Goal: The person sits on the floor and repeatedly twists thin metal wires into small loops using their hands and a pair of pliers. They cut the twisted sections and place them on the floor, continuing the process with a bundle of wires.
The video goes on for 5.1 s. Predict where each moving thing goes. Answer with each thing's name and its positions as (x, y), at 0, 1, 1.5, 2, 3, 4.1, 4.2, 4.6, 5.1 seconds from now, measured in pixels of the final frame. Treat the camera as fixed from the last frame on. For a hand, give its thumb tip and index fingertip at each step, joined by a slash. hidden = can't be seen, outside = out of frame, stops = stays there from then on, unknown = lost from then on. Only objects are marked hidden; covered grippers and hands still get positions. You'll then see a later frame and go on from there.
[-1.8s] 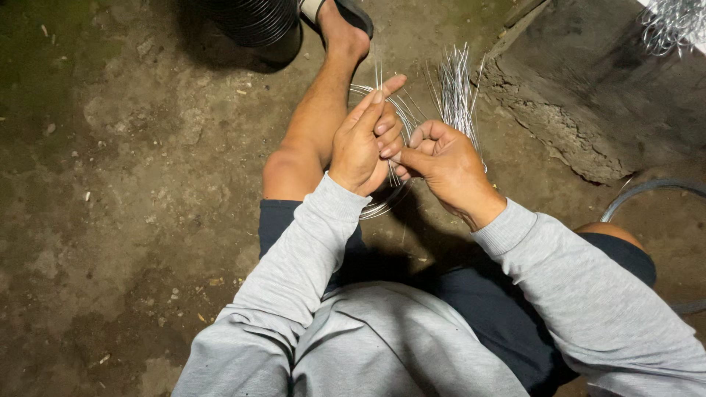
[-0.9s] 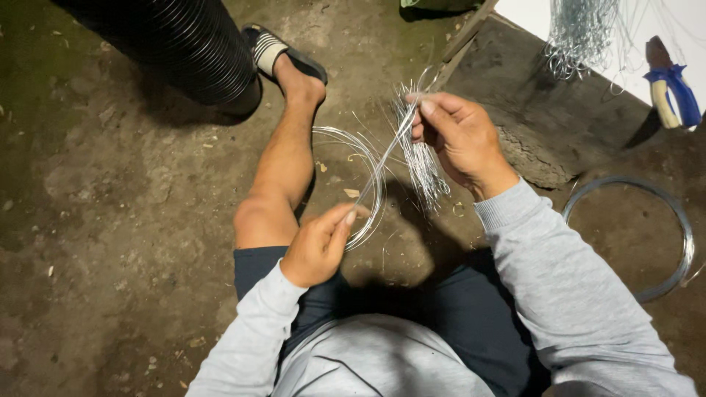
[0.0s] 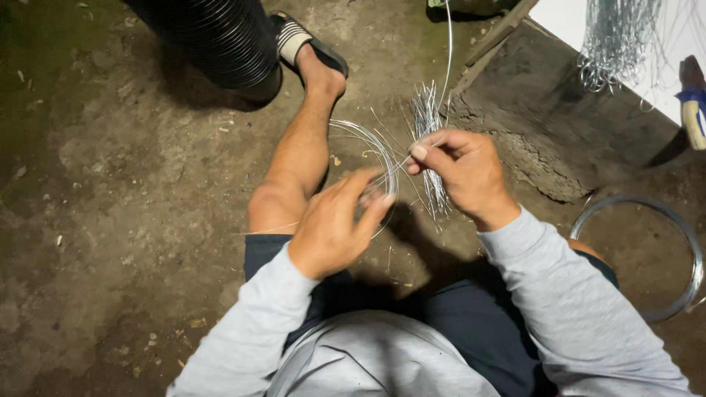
thin silver wire strands with twisted loop: (399, 167) (404, 175) (401, 179) (397, 182) (398, 197) (382, 196) (377, 189) (383, 194) (373, 188)
left hand: (386, 202)/(378, 175) (399, 182)/(397, 174) (394, 187)/(392, 174) (392, 191)/(391, 184) (393, 208)/(392, 198) (377, 203)/(379, 195) (369, 196)/(374, 187) (372, 204)/(378, 191) (365, 193)/(370, 184)
right hand: (420, 150)/(414, 152) (413, 169)/(414, 174) (409, 179)/(412, 186) (424, 164)/(436, 152) (406, 187)/(409, 178) (391, 188)/(381, 185) (390, 202)/(378, 196) (414, 198)/(401, 194) (389, 216)/(382, 215)

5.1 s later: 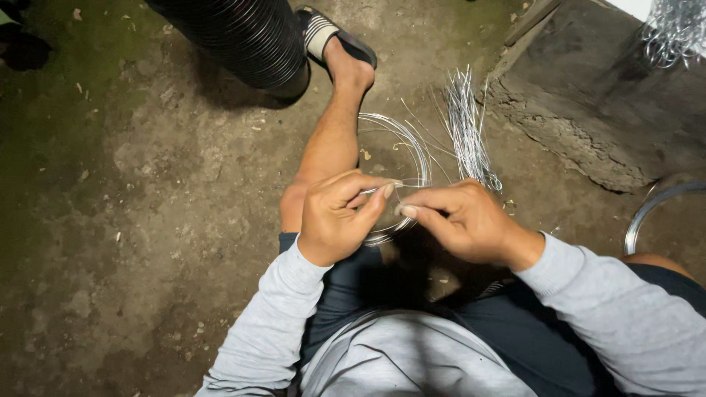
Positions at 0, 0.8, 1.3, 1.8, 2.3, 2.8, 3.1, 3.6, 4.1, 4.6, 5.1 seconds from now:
thin silver wire strands with twisted loop: (394, 184) (394, 185) (414, 212) (404, 189) (394, 173) (399, 173) (391, 156) (403, 142) (443, 183) (446, 208) (464, 198)
left hand: (386, 191)/(391, 181) (387, 193)/(389, 186) (404, 222)/(407, 216) (395, 199)/(398, 197) (388, 180)/(384, 174) (392, 189)/(404, 177) (388, 166)/(394, 164) (399, 158)/(404, 147) (431, 206)/(439, 180) (411, 222)/(393, 227) (340, 227)/(334, 231)
right hand: (412, 212)/(405, 211) (410, 214)/(403, 213) (422, 188)/(414, 191) (417, 182)/(406, 185) (414, 214)/(397, 214) (420, 212)/(405, 207) (411, 197)/(395, 202) (440, 166)/(437, 127) (467, 178)/(450, 168) (508, 188)/(511, 177) (611, 147)/(615, 144)

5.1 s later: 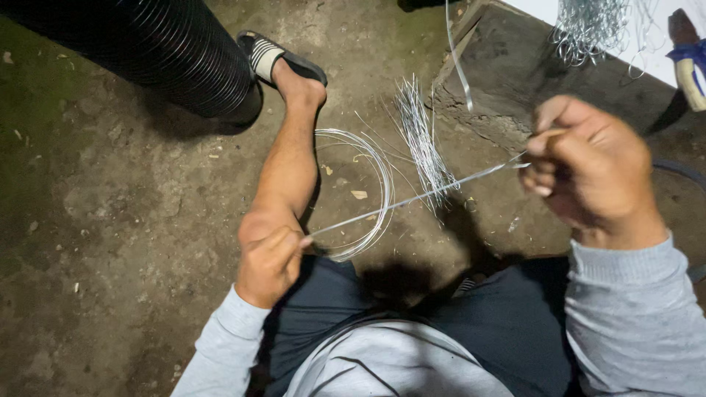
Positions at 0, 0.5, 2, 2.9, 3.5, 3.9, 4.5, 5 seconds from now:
thin silver wire strands with twisted loop: (417, 198) (462, 123) (401, 114) (371, 135) (384, 163) (386, 171) (395, 117) (396, 116)
pliers with blue and cream handles: (688, 54) (688, 54) (663, 40) (440, 172) (415, 187) (415, 193) (409, 196) (407, 201)
left hand: (305, 240)/(299, 244) (297, 179)/(262, 156) (416, 155)/(426, 144) (360, 161)/(365, 152) (372, 176)/(373, 169) (372, 183)/(376, 177) (365, 181)/(371, 180) (355, 179)/(363, 184)
right hand: (537, 139)/(540, 135) (523, 127)/(523, 116) (645, 77)/(677, 62) (440, 191)/(458, 211) (415, 207)/(430, 218) (417, 211)/(432, 217) (409, 213)/(404, 225) (410, 218)/(411, 214)

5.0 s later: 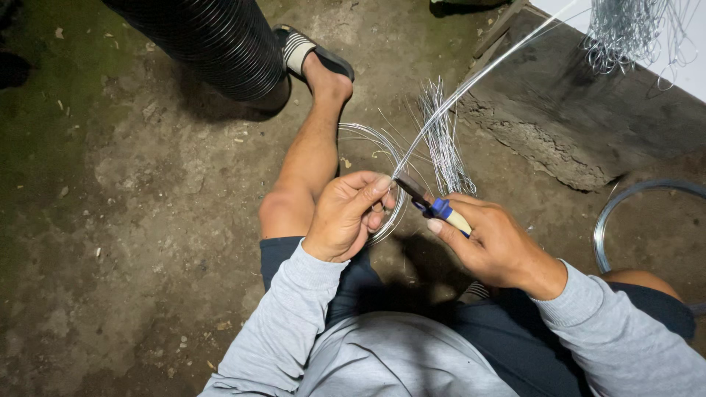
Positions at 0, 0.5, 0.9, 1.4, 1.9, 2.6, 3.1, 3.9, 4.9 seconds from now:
pliers with blue and cream handles: (437, 208) (438, 207) (440, 208) (441, 204) (437, 207) (434, 209) (433, 210) (435, 212) (493, 152)
left hand: (382, 183)/(388, 189) (383, 183)/(388, 187) (387, 181)/(390, 189) (400, 187)/(396, 171) (396, 189)/(394, 175) (392, 185)/(389, 179) (392, 182)/(397, 183) (389, 179)/(397, 187) (407, 168)/(414, 169)
right hand: (434, 225)/(434, 222) (437, 225)/(442, 222) (438, 229)/(448, 228) (438, 224)/(435, 203) (435, 226)/(443, 223) (427, 227)/(438, 224) (426, 229)/(441, 229) (429, 228)/(437, 224) (484, 174)/(503, 178)

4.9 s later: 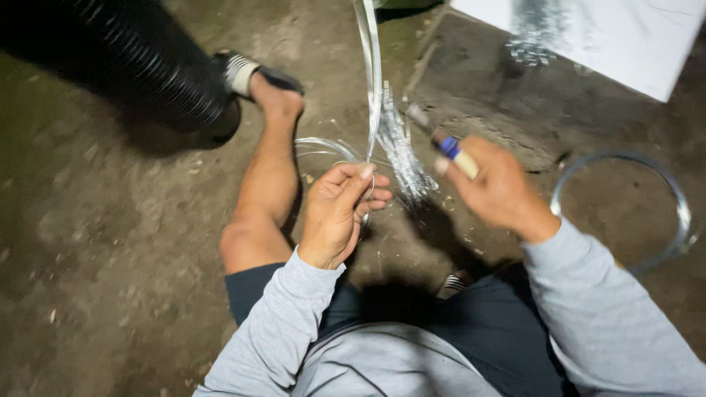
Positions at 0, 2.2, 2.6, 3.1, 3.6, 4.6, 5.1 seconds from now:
thin silver wire strands: hidden hidden hidden hidden (436, 198) (455, 195) (463, 204)
left hand: (365, 172)/(373, 171) (351, 208)/(352, 205) (353, 214)/(348, 209) (393, 199)/(393, 198) (433, 210)/(435, 208) (446, 214)/(447, 209) (444, 228)/(446, 222)
right hand: (442, 168)/(461, 169) (497, 138)/(510, 132) (471, 184)/(476, 176) (458, 199)/(467, 200) (444, 186)/(440, 186) (463, 186)/(466, 182) (472, 191)/(474, 190)

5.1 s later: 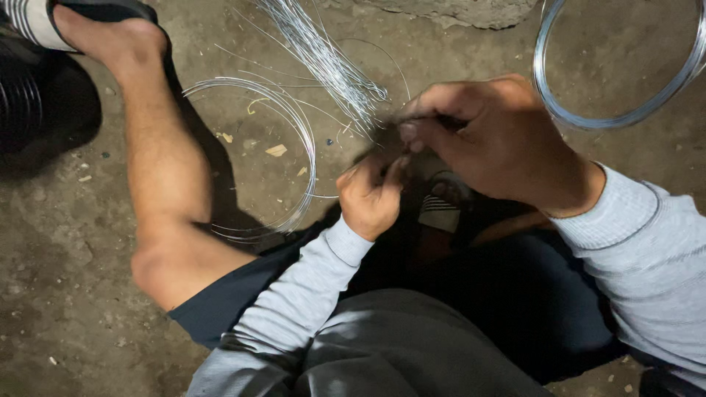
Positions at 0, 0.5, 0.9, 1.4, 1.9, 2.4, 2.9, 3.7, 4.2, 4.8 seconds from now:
thin silver wire strands: (406, 130) (409, 111) (407, 111) (359, 139) (324, 147) (303, 107) (310, 86) (309, 93) (308, 94) (288, 105)
left hand: (398, 160)/(397, 152) (379, 146)/(374, 141) (396, 158)/(402, 140) (326, 107)/(319, 84) (299, 133)/(308, 108) (299, 149)/(334, 122) (290, 169)/(325, 142) (289, 170)/(321, 143) (285, 175)/(317, 151) (272, 194)/(293, 195)
right hand: (405, 123)/(409, 117) (433, 125)/(439, 114) (436, 112)/(431, 100) (373, 147)/(367, 138) (311, 133)/(300, 105) (306, 15)/(307, 15) outside outside outside outside

